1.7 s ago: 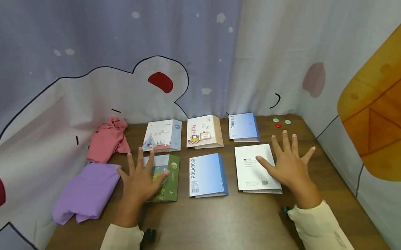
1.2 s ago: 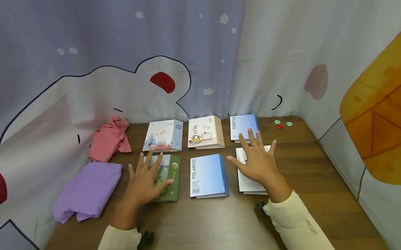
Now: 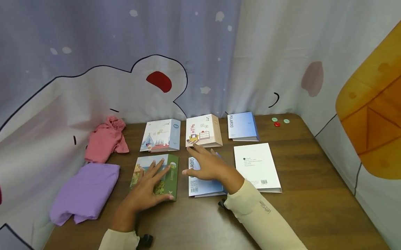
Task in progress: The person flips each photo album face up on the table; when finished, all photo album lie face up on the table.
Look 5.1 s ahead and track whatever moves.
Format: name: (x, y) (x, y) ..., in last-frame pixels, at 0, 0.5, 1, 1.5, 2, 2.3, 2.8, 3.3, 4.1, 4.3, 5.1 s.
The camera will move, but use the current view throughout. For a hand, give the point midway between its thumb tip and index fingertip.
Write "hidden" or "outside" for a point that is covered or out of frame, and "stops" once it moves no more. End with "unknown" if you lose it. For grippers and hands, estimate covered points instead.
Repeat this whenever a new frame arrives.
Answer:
green landscape-painting photo album: (155, 178) (155, 178) (155, 178) (155, 178) (155, 178) (155, 178) (155, 178) (158, 175) (163, 168) stops
right hand: (182, 157) (177, 154) (174, 153) (172, 157) (173, 160) (174, 159) (175, 160) (173, 157) (169, 149) (167, 147) (161, 143)

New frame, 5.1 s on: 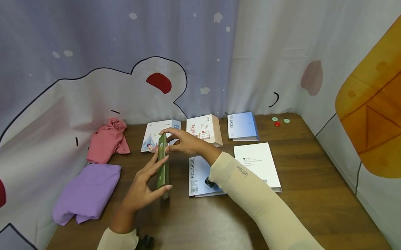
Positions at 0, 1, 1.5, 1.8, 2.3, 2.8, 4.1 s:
green landscape-painting photo album: (164, 167) (161, 169) (162, 170) (163, 173) (158, 174) (156, 176) (155, 176)
left hand: (167, 171) (153, 170) (149, 172) (147, 171) (147, 175) (145, 178) (142, 179)
right hand: (161, 143) (157, 144) (158, 147) (161, 150) (153, 153) (151, 157) (162, 162)

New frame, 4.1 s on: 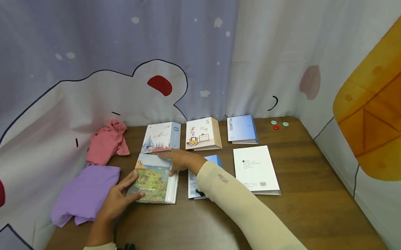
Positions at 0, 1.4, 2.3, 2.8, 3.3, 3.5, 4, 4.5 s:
left hand: (141, 181) (156, 177) (203, 182) (219, 185) stops
right hand: (162, 164) (171, 156) (204, 155) (216, 156) (218, 158) stops

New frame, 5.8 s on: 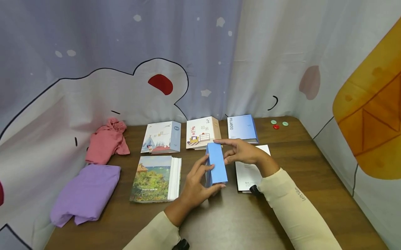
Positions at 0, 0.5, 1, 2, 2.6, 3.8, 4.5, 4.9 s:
blue Polaroid photo album: (216, 167) (213, 167) (214, 170) (211, 172) (209, 175) stops
left hand: (216, 175) (211, 173) (205, 174) (200, 175) (199, 174) (212, 171) (241, 173) (256, 178)
right hand: (217, 152) (209, 149) (205, 152) (208, 162) (207, 163) (220, 160) (255, 150) (261, 150)

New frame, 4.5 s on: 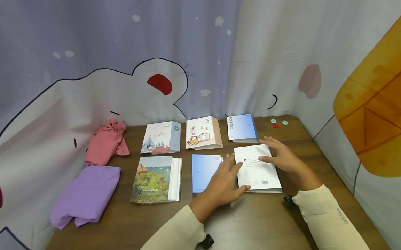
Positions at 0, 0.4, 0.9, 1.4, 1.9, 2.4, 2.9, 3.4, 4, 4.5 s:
white photo album with black text: (257, 168) (257, 168) (257, 168) (257, 168) (256, 168) (258, 168) (262, 161) stops
left hand: (242, 173) (256, 177) (265, 178) (275, 183) (278, 184) (278, 182) (272, 174) (265, 169) (260, 162) (258, 160)
right hand: (255, 150) (261, 149) (264, 150) (266, 151) (265, 152) (265, 150) (268, 146) (268, 148) (265, 141) (257, 144)

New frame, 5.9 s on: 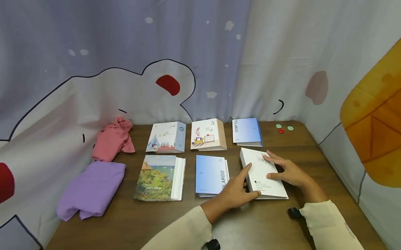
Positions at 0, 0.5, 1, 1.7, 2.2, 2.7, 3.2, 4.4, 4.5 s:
right hand: (262, 166) (261, 167) (260, 168) (259, 167) (258, 166) (248, 150) (230, 141) (198, 141) (197, 141)

